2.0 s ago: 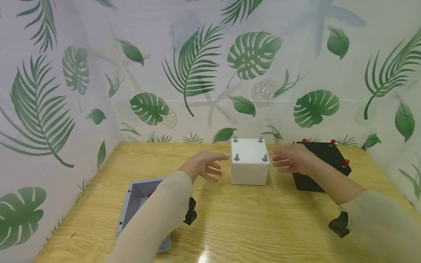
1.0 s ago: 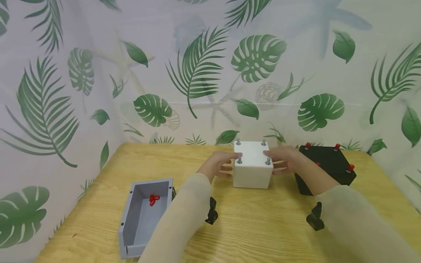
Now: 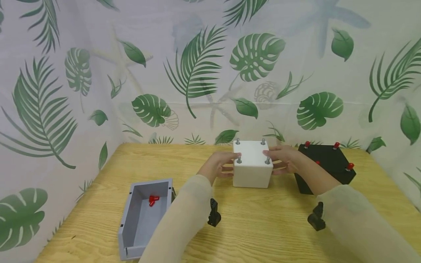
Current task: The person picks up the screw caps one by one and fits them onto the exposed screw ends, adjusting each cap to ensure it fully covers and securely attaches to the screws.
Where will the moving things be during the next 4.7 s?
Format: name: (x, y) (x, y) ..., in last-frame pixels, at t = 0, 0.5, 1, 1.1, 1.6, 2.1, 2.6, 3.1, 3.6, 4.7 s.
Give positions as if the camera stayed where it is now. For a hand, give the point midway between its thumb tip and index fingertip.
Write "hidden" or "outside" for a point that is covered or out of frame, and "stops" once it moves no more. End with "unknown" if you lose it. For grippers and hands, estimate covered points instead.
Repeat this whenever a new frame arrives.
white box with four screws: (252, 164) (252, 164) (252, 167) (252, 168) (252, 171) (252, 177) (254, 184) (253, 194) (255, 206) (255, 216)
left hand: (243, 153) (242, 151) (242, 154) (242, 154) (241, 157) (241, 162) (240, 168) (239, 177) (239, 187) (233, 202)

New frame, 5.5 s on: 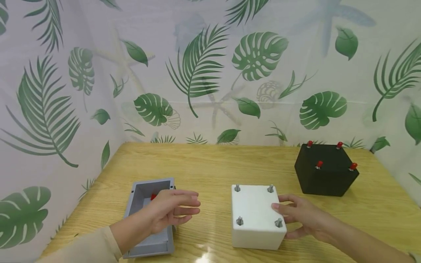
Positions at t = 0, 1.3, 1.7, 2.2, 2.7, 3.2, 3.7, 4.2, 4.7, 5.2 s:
left hand: (205, 191) (176, 191) (179, 194) (180, 204) (178, 222) (177, 225) (175, 222) (175, 224) (176, 217) (177, 205)

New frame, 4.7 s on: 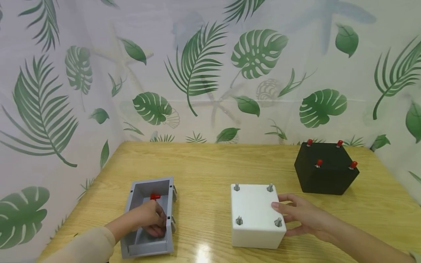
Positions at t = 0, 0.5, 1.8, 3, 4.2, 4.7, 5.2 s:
red screw cap: hidden hidden (179, 183) (222, 177) (266, 178) (271, 183) (272, 188)
left hand: (176, 216) (176, 204) (191, 176) (228, 171) (270, 172) (274, 177) (274, 181)

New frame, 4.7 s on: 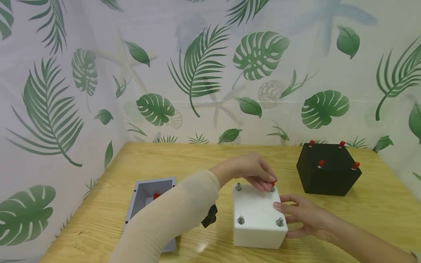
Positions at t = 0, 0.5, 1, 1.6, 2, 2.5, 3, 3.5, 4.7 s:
left hand: (275, 177) (276, 181) (274, 180) (267, 175) (258, 170) (249, 170) (239, 170) (227, 170) (197, 176)

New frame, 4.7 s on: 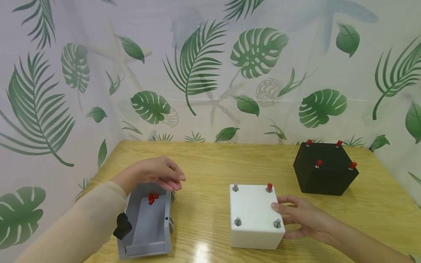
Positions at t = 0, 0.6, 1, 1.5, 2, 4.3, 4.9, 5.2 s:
left hand: (193, 176) (174, 186) (166, 193) (159, 200) (165, 199) unknown

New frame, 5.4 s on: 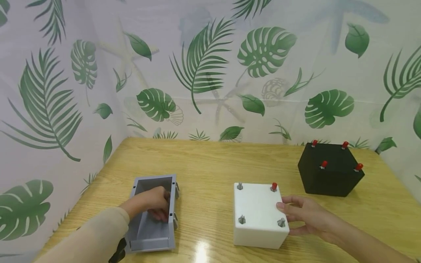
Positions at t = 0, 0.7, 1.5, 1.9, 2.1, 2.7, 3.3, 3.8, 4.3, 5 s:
red screw cap: hidden hidden (163, 207) (165, 202) (166, 195) (184, 188) (208, 191) (234, 203) (267, 212) (284, 220)
left hand: (181, 203) (179, 203) (176, 199) (177, 195) (178, 189) (194, 181) (216, 184) (240, 195) (270, 202) (285, 210)

